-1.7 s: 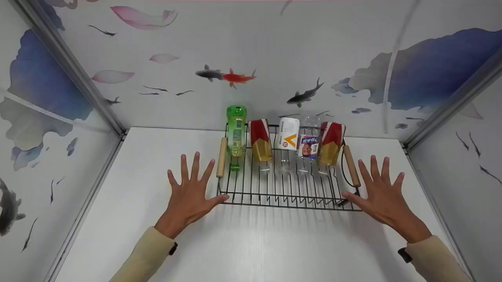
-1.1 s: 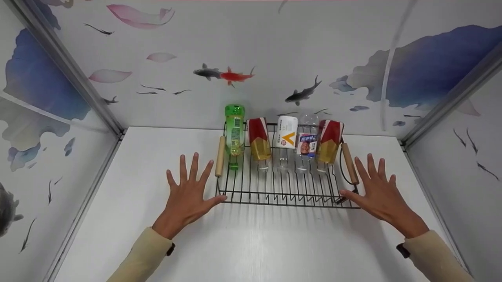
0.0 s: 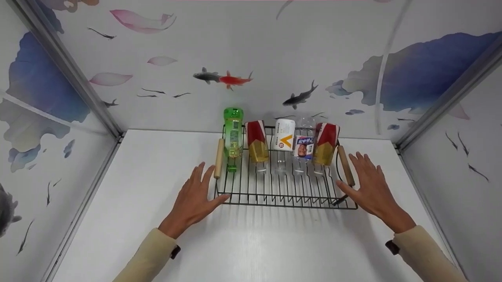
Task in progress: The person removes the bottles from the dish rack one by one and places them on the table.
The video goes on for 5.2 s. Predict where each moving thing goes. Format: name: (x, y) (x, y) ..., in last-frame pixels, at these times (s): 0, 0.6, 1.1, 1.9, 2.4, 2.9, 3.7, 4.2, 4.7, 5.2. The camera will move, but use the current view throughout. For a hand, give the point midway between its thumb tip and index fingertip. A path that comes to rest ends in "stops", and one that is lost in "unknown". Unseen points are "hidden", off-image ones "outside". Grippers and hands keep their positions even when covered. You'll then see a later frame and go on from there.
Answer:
right hand: (346, 169) (344, 166) (345, 163) (340, 156) (336, 150) (336, 145) (328, 142) (326, 143) (333, 141) (334, 145)

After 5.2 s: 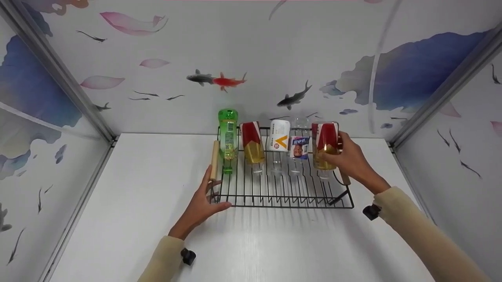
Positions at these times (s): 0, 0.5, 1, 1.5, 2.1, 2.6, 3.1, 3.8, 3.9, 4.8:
bottle with red and gold label: (325, 148) (319, 154) (313, 159) (304, 164) (294, 171) (288, 176) (283, 179) (281, 184) (281, 184) (277, 192)
right hand: (329, 144) (321, 150) (313, 155) (306, 161) (296, 167) (289, 174) (284, 179) (282, 185) (282, 186) (282, 194)

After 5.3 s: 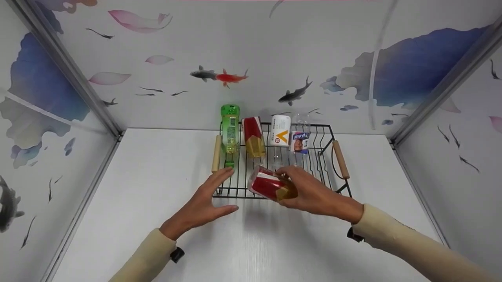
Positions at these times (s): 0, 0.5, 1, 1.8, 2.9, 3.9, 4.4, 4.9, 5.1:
bottle with red and gold label: (274, 186) (273, 191) (269, 195) (265, 206) (261, 210) (249, 196) (229, 179) (212, 165) (203, 162)
left hand: (241, 189) (251, 191) (259, 190) (269, 197) (271, 206) (248, 195) (230, 181) (213, 170) (206, 166)
right hand: (281, 189) (278, 194) (276, 197) (271, 210) (268, 212) (281, 188) (285, 185) (295, 175) (300, 170)

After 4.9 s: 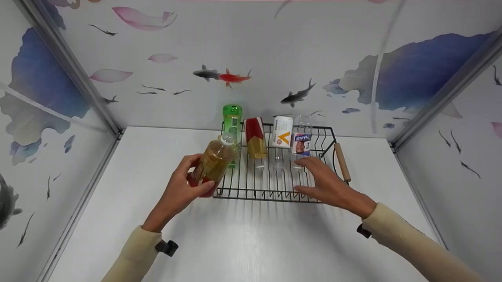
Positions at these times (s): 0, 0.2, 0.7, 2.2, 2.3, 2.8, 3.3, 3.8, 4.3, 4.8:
bottle with red and gold label: (213, 165) (205, 162) (193, 157) (194, 157) (196, 158) (201, 153) stops
left hand: (215, 170) (207, 166) (195, 160) (197, 162) (199, 162) (203, 158) (207, 156) (206, 155) (202, 160) (203, 170)
right hand: (297, 177) (301, 172) (305, 168) (310, 162) (310, 162) (311, 162) (311, 159) (313, 155) stops

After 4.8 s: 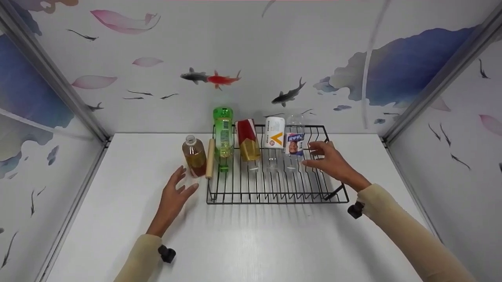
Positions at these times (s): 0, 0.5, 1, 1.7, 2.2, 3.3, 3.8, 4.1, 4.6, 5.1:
clear water bottle with blue portrait label: (294, 143) (294, 143) (294, 143) (294, 143) (295, 142) (295, 142) (299, 139) (303, 140) (301, 147) (297, 155)
left hand: (196, 175) (209, 187) (218, 188) (222, 183) stops
right hand: (308, 153) (309, 152) (308, 152) (303, 151) (301, 149) (298, 154) (303, 152) (306, 154) (309, 158) (308, 165)

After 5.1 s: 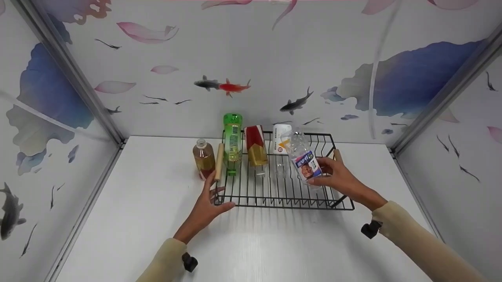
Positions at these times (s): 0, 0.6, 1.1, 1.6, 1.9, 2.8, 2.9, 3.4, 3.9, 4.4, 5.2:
clear water bottle with blue portrait label: (304, 161) (298, 169) (293, 173) (286, 177) (285, 181) (282, 192) (283, 193) (283, 198) (280, 205) (277, 213) (274, 217)
left hand: (230, 186) (229, 186) (229, 186) (228, 186) (227, 187) (236, 195) (238, 196) (245, 196) (256, 200) (268, 210) (274, 217)
right hand: (314, 172) (310, 179) (306, 183) (301, 185) (301, 189) (300, 199) (300, 200) (300, 203) (297, 208) (294, 215) (291, 217)

